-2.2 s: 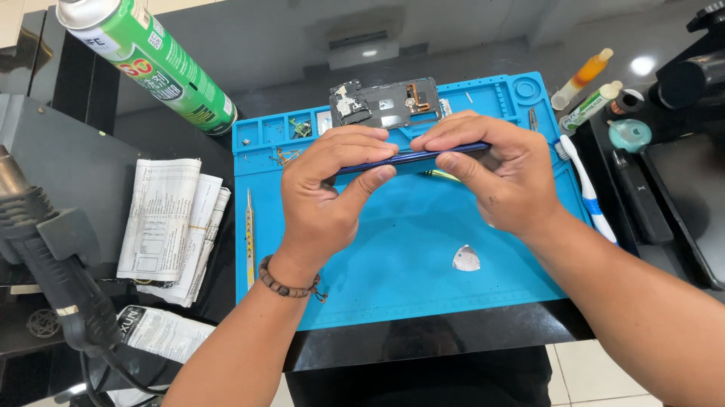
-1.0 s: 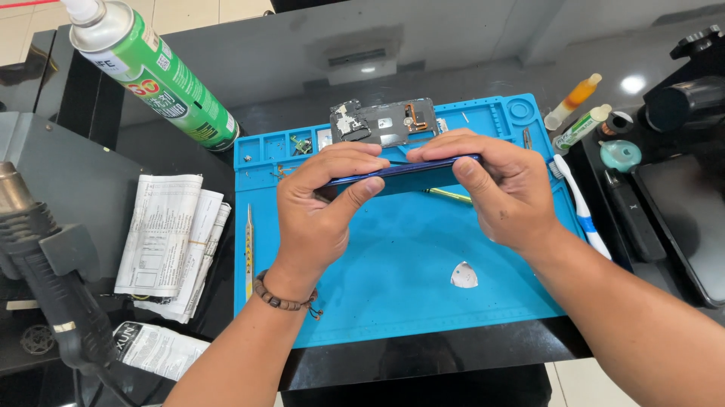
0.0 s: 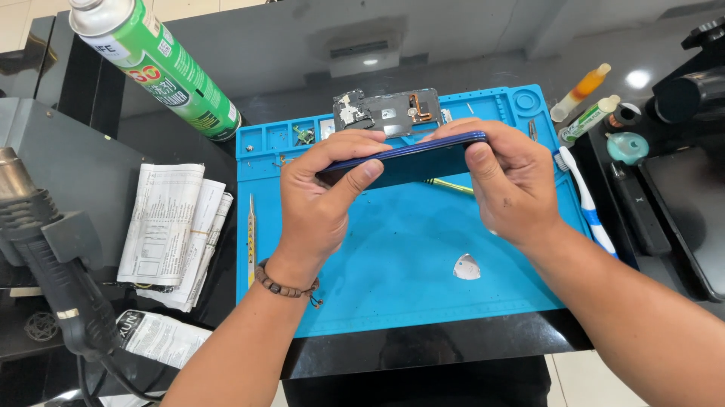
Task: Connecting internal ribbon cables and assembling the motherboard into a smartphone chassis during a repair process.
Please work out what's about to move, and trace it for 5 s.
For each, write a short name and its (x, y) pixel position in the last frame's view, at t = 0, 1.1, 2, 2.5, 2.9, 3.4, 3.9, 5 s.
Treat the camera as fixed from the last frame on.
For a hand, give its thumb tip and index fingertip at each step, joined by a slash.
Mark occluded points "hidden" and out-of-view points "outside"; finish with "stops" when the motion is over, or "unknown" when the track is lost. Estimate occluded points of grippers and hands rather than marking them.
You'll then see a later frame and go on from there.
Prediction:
blue smartphone: (404, 162) (425, 202) (420, 194) (415, 202) (416, 203) (414, 204) (412, 199) (416, 209)
left hand: (379, 164)/(378, 149) (418, 213)/(416, 200) (409, 201)/(413, 191) (418, 214)/(415, 196) (415, 212)/(419, 200) (415, 213)/(417, 194) (407, 206)/(414, 188) (405, 218)/(415, 204)
right hand: (475, 143)/(441, 137) (440, 207)/(434, 195) (441, 194)/(428, 185) (431, 207)/(423, 194) (435, 206)/(424, 197) (435, 209)/(425, 198) (423, 201)/(414, 194) (407, 214)/(406, 190)

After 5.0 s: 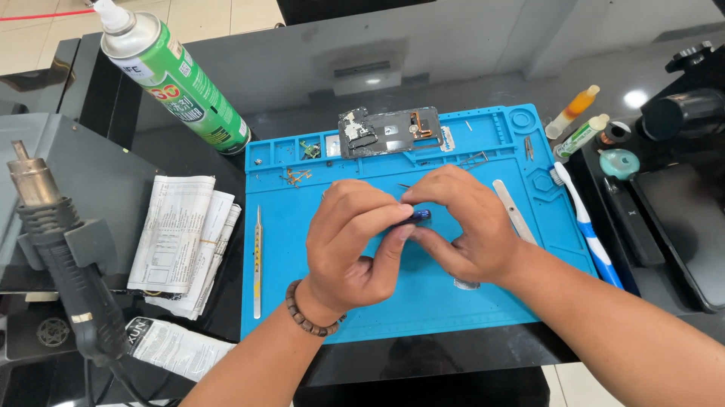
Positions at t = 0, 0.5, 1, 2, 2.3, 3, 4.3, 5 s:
blue smartphone: (415, 217) (409, 216) (403, 199) (413, 183) (407, 182) (402, 181) (381, 162) (378, 161)
left hand: (404, 224)/(413, 211) (408, 222)/(413, 206) (400, 209)/(394, 192) (396, 184)/(394, 178) (390, 181)/(387, 172) (382, 177)/(378, 167) (340, 159)/(340, 150) (333, 152)/(336, 144)
right hand: (406, 222)/(405, 200) (417, 210)/(413, 198) (431, 190)/(426, 183) (438, 173)/(449, 165) (446, 164)/(444, 162) (464, 162)/(447, 160) (460, 157)/(435, 140) (457, 161)/(429, 147)

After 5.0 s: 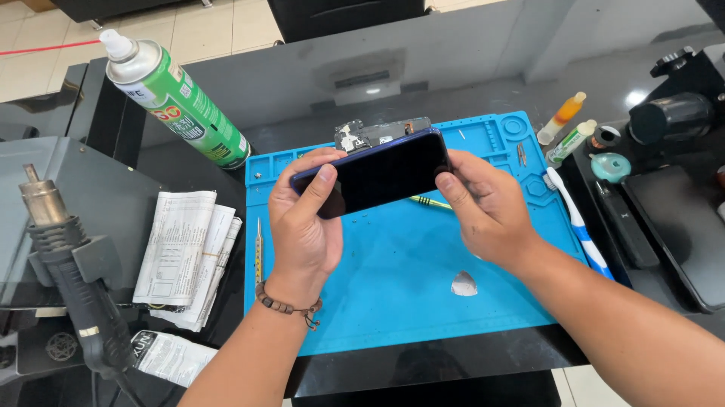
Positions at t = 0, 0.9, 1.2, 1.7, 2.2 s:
blue smartphone: (372, 174) (393, 144) (401, 151) (400, 153) (412, 145)
left hand: (329, 166)/(331, 159) (374, 179)/(310, 124) (374, 181)/(324, 126) (373, 184)/(324, 129) (339, 172)/(323, 124)
right hand: (448, 172)/(421, 159) (445, 157)/(437, 143) (427, 176)/(435, 137) (422, 184)/(434, 133) (435, 175)/(451, 136)

